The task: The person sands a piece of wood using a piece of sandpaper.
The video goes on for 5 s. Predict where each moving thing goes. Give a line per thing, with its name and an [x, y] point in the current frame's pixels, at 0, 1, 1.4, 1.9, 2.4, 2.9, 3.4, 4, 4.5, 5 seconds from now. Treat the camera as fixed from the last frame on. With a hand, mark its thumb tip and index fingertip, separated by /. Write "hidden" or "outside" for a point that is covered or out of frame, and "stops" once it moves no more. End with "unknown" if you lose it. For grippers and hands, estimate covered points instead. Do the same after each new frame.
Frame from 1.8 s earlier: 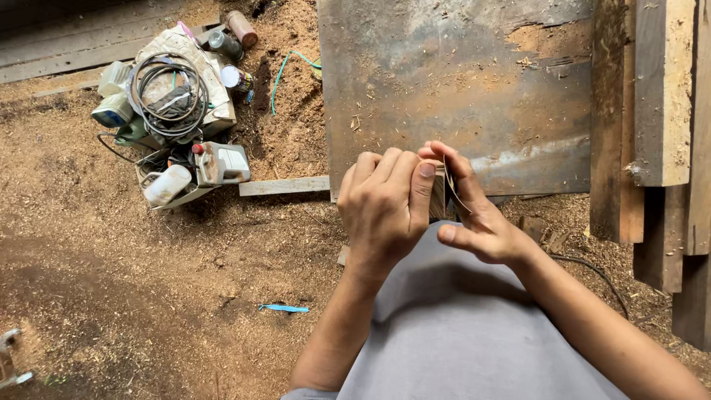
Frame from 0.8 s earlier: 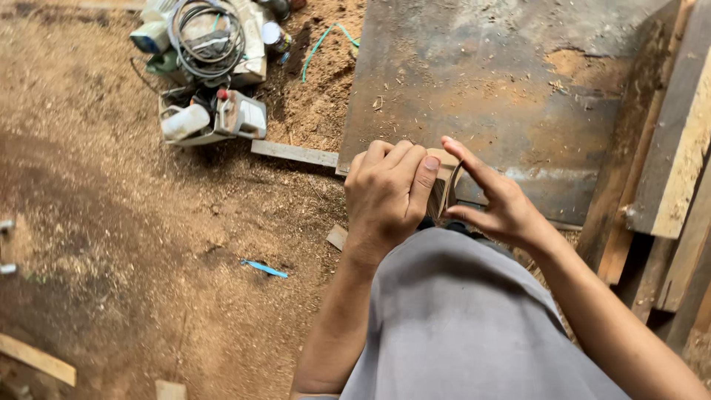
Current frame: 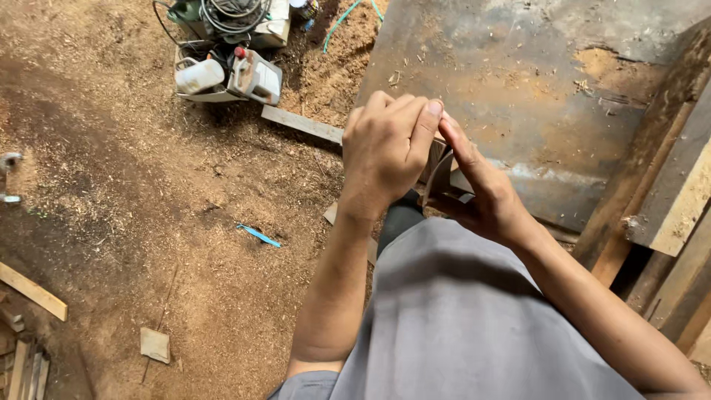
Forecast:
long wooden block: [434, 158] [434, 153] [445, 135] [424, 127] [422, 128] [429, 159] [411, 168] [454, 164] [450, 168] [440, 169]
piece of sandpaper: [437, 178] [447, 158] [459, 143] [441, 134] [440, 135] [450, 160] [435, 172] [471, 165] [465, 171] [458, 176]
left hand: [434, 107]/[432, 116] [431, 104]/[429, 115] [440, 80]/[439, 94] [413, 66]/[416, 89] [410, 78]/[417, 85] [421, 112]/[425, 123] [411, 121]/[409, 130] [457, 102]/[450, 119] [460, 101]/[450, 124] [435, 102]/[431, 133]
right hand: [436, 201]/[453, 130] [432, 186]/[452, 103] [447, 175]/[460, 90] [439, 169]/[444, 93] [434, 169]/[442, 89] [443, 187]/[428, 123] [439, 207]/[426, 139] [473, 204]/[469, 132] [459, 205]/[464, 139] [445, 201]/[449, 144]

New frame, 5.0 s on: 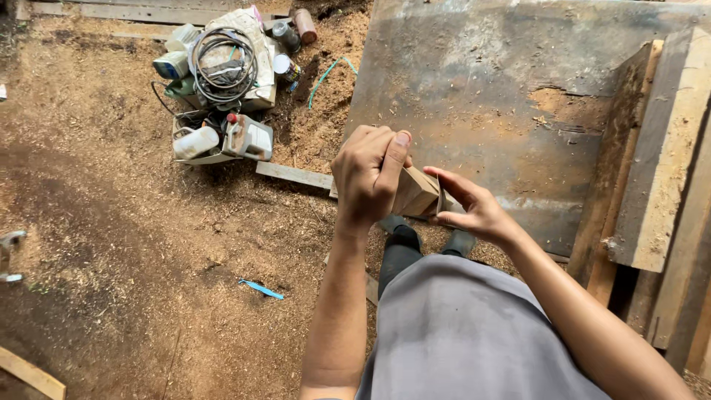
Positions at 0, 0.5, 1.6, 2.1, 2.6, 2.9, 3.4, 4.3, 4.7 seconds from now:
long wooden block: [416, 192] [398, 183] [397, 169] [415, 178] [408, 171] [406, 175] [387, 172] [351, 153] [348, 153]
piece of sandpaper: [440, 196] [425, 198] [413, 180] [431, 176] [415, 188] [426, 178] [404, 186] [379, 158] [384, 158]
left hand: [401, 134]/[403, 161] [381, 131]/[389, 158] [369, 125]/[378, 144] [407, 130]/[397, 148] [393, 124]/[392, 142] [385, 126]/[383, 145] [362, 126]/[369, 145] [329, 116]/[344, 144] [321, 117]/[335, 141]
right hand: [431, 220]/[427, 166] [430, 227]/[423, 168] [406, 207]/[417, 146] [418, 201]/[429, 137] [415, 220]/[424, 150] [418, 205]/[421, 141] [404, 215]/[405, 148] [376, 184]/[368, 125] [381, 183]/[387, 129]

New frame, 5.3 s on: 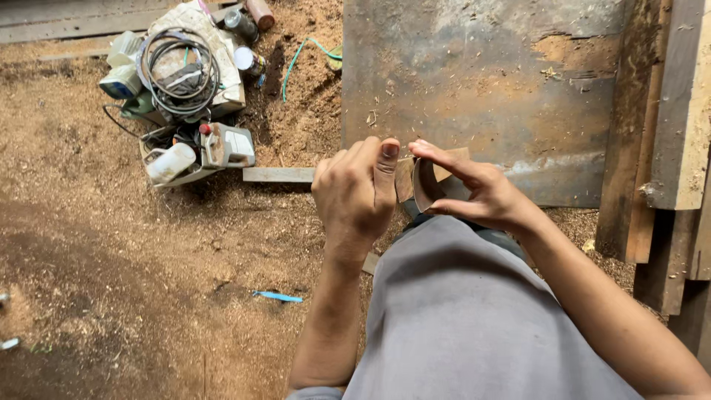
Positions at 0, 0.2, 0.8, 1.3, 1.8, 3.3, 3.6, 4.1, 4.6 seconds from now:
long wooden block: [405, 178] [413, 180] [411, 181] [408, 178] [418, 186] [422, 189] [421, 189] [428, 192] [419, 186]
piece of sandpaper: [424, 184] [440, 176] [431, 174] [418, 187] [431, 184] stops
left hand: [388, 143]/[382, 168] [391, 142]/[382, 169] [393, 146]/[387, 168] [397, 151]/[388, 169] [408, 160]/[396, 179] [416, 154]/[405, 174] [415, 153]/[403, 174] [416, 154]/[403, 174] [409, 150]/[400, 167]
right hand: [437, 211]/[423, 153] [436, 199]/[428, 144] [441, 193]/[429, 145] [436, 209]/[426, 159] [427, 211]/[419, 148] [444, 199]/[446, 166] [446, 194]/[441, 162] [447, 193]/[444, 178] [445, 188]/[450, 181]

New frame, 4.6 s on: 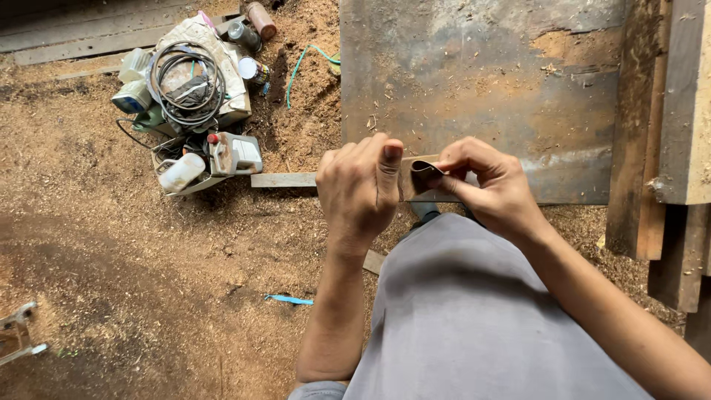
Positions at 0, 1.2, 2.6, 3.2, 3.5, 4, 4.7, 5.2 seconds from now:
long wooden block: [408, 179] [408, 181] [404, 184] [399, 180] [393, 177] [403, 173] [388, 180] [383, 182]
piece of sandpaper: [424, 174] [431, 166] [421, 191] [423, 164] [419, 172] [438, 165] [410, 181] [404, 188]
left hand: [393, 143]/[391, 161] [394, 147]/[393, 166] [390, 155]/[397, 170] [367, 150]/[387, 169] [348, 150]/[374, 167] [343, 153]/[370, 168] [349, 155]/[372, 168] [352, 151]/[372, 165]
right hand: [439, 181]/[443, 173] [433, 186]/[426, 176] [429, 207]/[419, 194] [434, 182]/[416, 133] [428, 199]/[411, 143] [438, 190]/[425, 136] [415, 208]/[400, 150] [414, 217]/[396, 158]

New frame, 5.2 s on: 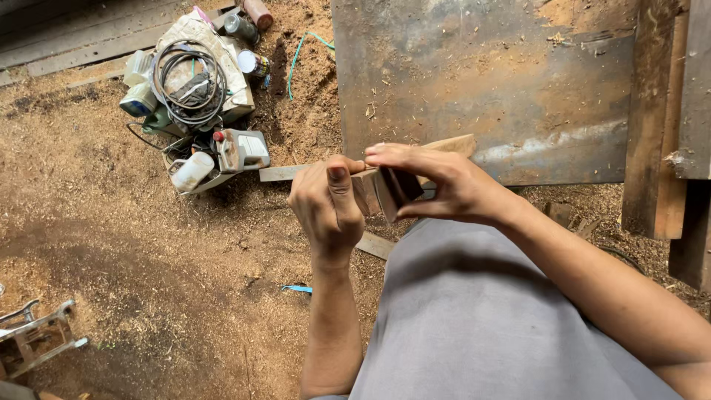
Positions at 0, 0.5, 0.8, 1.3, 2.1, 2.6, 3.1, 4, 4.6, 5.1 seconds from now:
long wooden block: [370, 189] [382, 184] [378, 184] [375, 187] [381, 182] [385, 185] [382, 185] [410, 186] [433, 178] [445, 192]
piece of sandpaper: [396, 191] [410, 181] [406, 181] [397, 189] [394, 199] [406, 211] [402, 170] [421, 158] [483, 194] [462, 181]
left hand: [334, 163]/[361, 171] [338, 164]/[362, 177] [333, 162]/[360, 174] [343, 168]/[366, 175] [351, 173]/[377, 176] [362, 172]/[381, 178] [353, 155]/[379, 166] [384, 146]/[395, 171] [378, 144]/[401, 161] [413, 176]/[422, 180]
right hand: [408, 219]/[384, 162] [412, 209]/[393, 155] [410, 207]/[390, 148] [410, 218]/[389, 154] [416, 212]/[399, 165] [416, 217]/[401, 181] [411, 188]/[409, 167] [430, 133]/[437, 155] [490, 186]/[485, 190] [463, 202]/[452, 147]

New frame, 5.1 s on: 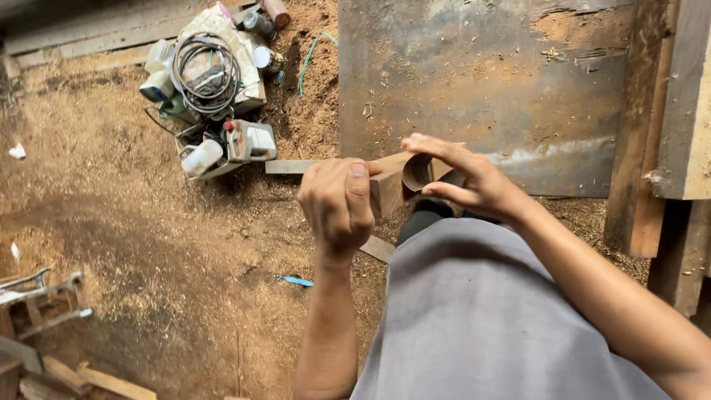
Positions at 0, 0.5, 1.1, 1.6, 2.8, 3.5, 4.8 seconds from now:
long wooden block: [391, 181] [396, 164] [410, 155] [427, 143] [396, 151] [390, 143] [428, 148]
piece of sandpaper: [418, 173] [430, 162] [433, 166] [478, 163] [409, 150] [426, 166] [464, 148]
left hand: [355, 164]/[374, 170] [346, 155]/[367, 163] [377, 137]/[393, 151] [377, 173]/[393, 122] [434, 181]/[413, 117] [451, 198]/[424, 126] [453, 171]/[434, 124]
right hand: [419, 194]/[407, 140] [423, 189]/[407, 122] [431, 194]/[416, 124] [468, 209]/[468, 90] [419, 189]/[416, 97] [438, 206]/[420, 123] [452, 183]/[446, 81]

